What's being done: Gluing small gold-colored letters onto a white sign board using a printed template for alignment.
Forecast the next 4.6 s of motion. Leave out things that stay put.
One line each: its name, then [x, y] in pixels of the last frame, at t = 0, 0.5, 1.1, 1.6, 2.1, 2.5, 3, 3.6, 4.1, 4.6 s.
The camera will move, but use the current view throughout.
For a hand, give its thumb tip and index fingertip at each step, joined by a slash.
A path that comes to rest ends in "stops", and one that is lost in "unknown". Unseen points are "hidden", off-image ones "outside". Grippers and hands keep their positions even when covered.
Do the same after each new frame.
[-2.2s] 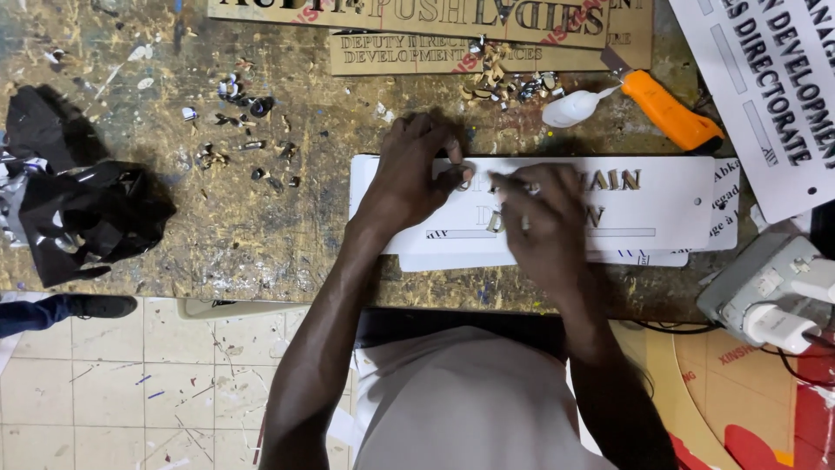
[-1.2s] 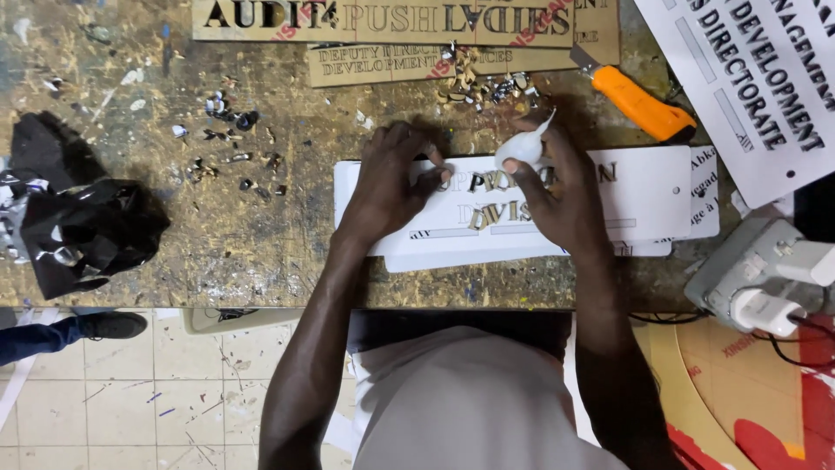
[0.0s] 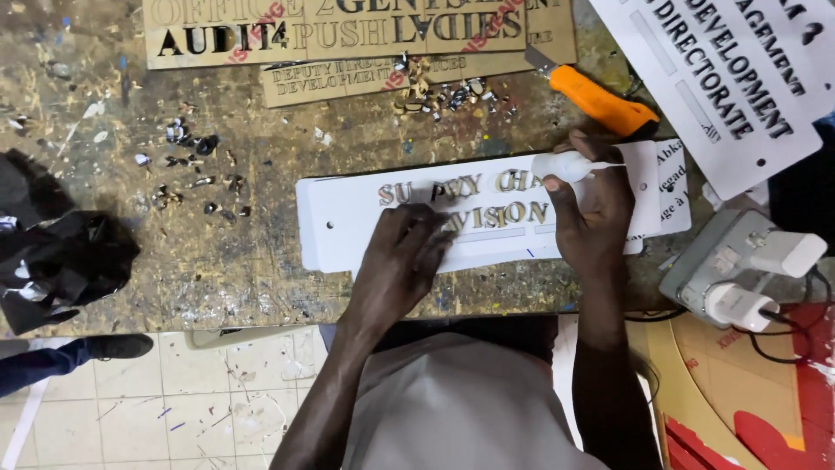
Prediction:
white glue bottle: [565, 166] [570, 180] [581, 184] [593, 185] [603, 186] [574, 180] [564, 183] [571, 186] [579, 190] [544, 184]
small dark letter P: [437, 193] [437, 193] [437, 193] [437, 193] [437, 193] [437, 193] [437, 193] [436, 193] [449, 195] [384, 195]
gold letter O: [517, 211] [517, 211] [517, 211] [524, 217] [533, 223] [533, 224] [533, 224] [533, 224] [533, 224] hidden
left hand: [448, 241]/[450, 219] [469, 240]/[466, 220] [486, 241]/[487, 219] [523, 248]/[519, 219] [515, 229]/[517, 204] [432, 210]/[435, 178] [460, 206]/[458, 184] [442, 213]/[444, 172] [444, 212]/[445, 185] [386, 208]/[375, 188]
right hand: [546, 176]/[573, 139] [552, 186]/[581, 148] [565, 192]/[590, 151] [575, 191]/[604, 149] [586, 192]/[618, 151] [557, 190]/[587, 152] [548, 191]/[574, 157] [553, 195]/[576, 163] [558, 198]/[583, 161] [522, 192]/[543, 169]

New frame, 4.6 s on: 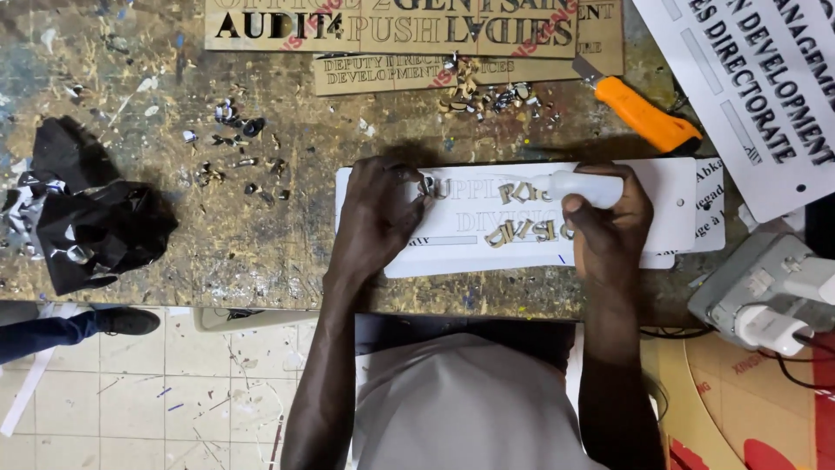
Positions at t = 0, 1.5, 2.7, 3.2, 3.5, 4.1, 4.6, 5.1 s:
white glue bottle: [587, 189] [545, 185] [539, 185] [539, 183] [538, 182] [548, 179] stops
right hand: [565, 196]/[586, 175] [542, 191]/[552, 181] [534, 192]/[545, 181] [532, 191]/[547, 180] [531, 190]/[548, 176] [545, 188]/[555, 178] stops

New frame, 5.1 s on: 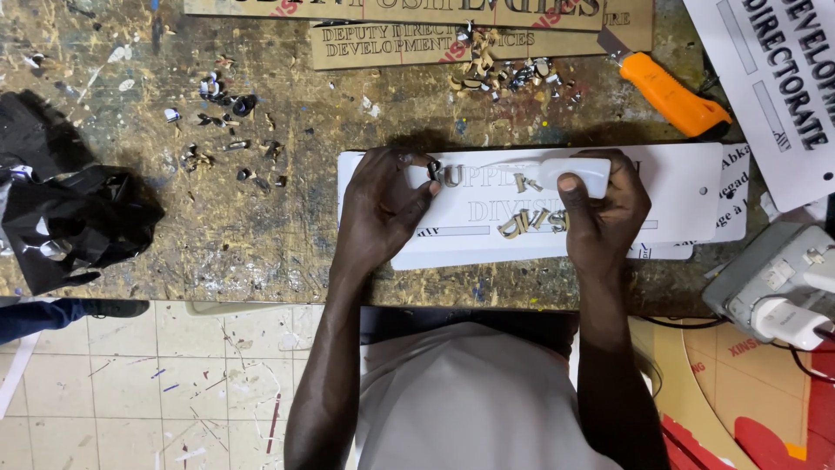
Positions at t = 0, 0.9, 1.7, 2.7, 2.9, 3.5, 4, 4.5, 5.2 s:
white glue bottle: [575, 175] [597, 171] [587, 106] stops
white sign board: [538, 197] [538, 197] [538, 197] [538, 197] [538, 197] [538, 197] [526, 204] [517, 213] [517, 213]
small dark letter P: [434, 171] [435, 171] [459, 182] [471, 204] [468, 204] [474, 201] [425, 214] stops
left hand: [437, 185]/[426, 164] [438, 185]/[426, 166] [456, 197]/[453, 180] [470, 211]/[467, 199] [465, 205]/[467, 197] [472, 213]/[464, 202] [393, 217]/[400, 217] [404, 224]/[411, 221] [387, 218]/[386, 207]
right hand: [566, 179]/[574, 170] [583, 178]/[595, 156] [583, 138]/[668, 59] [479, 206]/[472, 203] [477, 206]/[471, 205] [482, 201]/[479, 194] [434, 213]/[430, 210] [427, 211]/[426, 210] [433, 219]/[434, 209]

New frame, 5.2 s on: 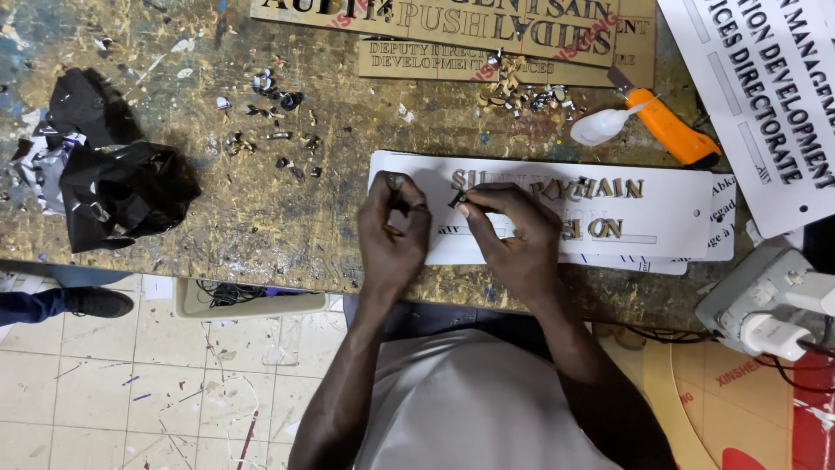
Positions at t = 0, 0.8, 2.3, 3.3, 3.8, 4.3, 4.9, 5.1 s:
small dark letter P: [458, 198] [463, 200] [478, 213] [488, 208] [484, 216] [464, 230] [505, 184] [500, 181]
left hand: [418, 208]/[419, 196] [458, 202]/[458, 195] [372, 190]/[391, 170] [405, 189]/[412, 196] [428, 194]/[435, 193] [456, 215]/[458, 209] [408, 171]/[425, 166] [446, 184]/[464, 163]
right hand: [466, 206]/[467, 196] [475, 204]/[472, 185] [491, 214]/[483, 200] [499, 211]/[491, 197] [498, 214]/[491, 203] [480, 221]/[463, 211] [510, 183]/[507, 174] [505, 179]/[502, 171]

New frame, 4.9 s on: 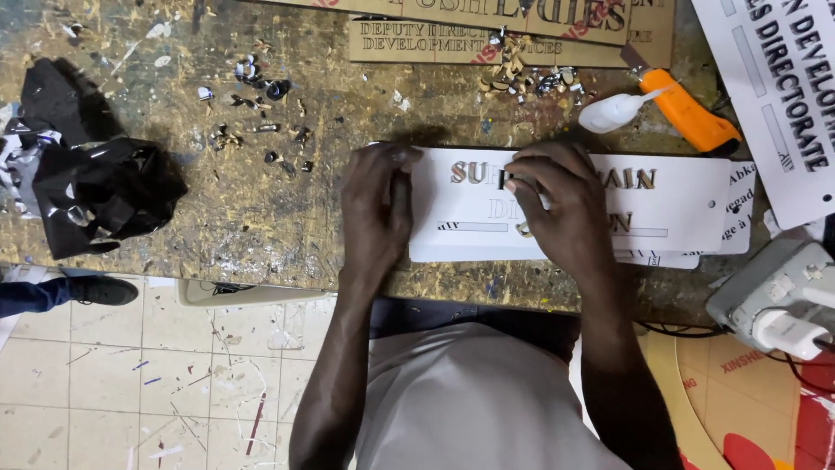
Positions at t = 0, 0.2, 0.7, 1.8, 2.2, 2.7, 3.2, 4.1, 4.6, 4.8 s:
left hand: [401, 167]/[419, 162] [442, 179]/[460, 157] [482, 187]/[492, 152] [474, 176]/[476, 171] [481, 184]/[485, 154] [472, 185]/[483, 160] [474, 184]/[483, 159] [480, 189]/[481, 157] [486, 190]/[487, 159] [484, 190]/[485, 163]
right hand: [510, 178]/[508, 168] [506, 172]/[502, 164] [501, 169]/[493, 160] [510, 166]/[504, 155] [502, 166]/[496, 155] [498, 169]/[491, 159] stops

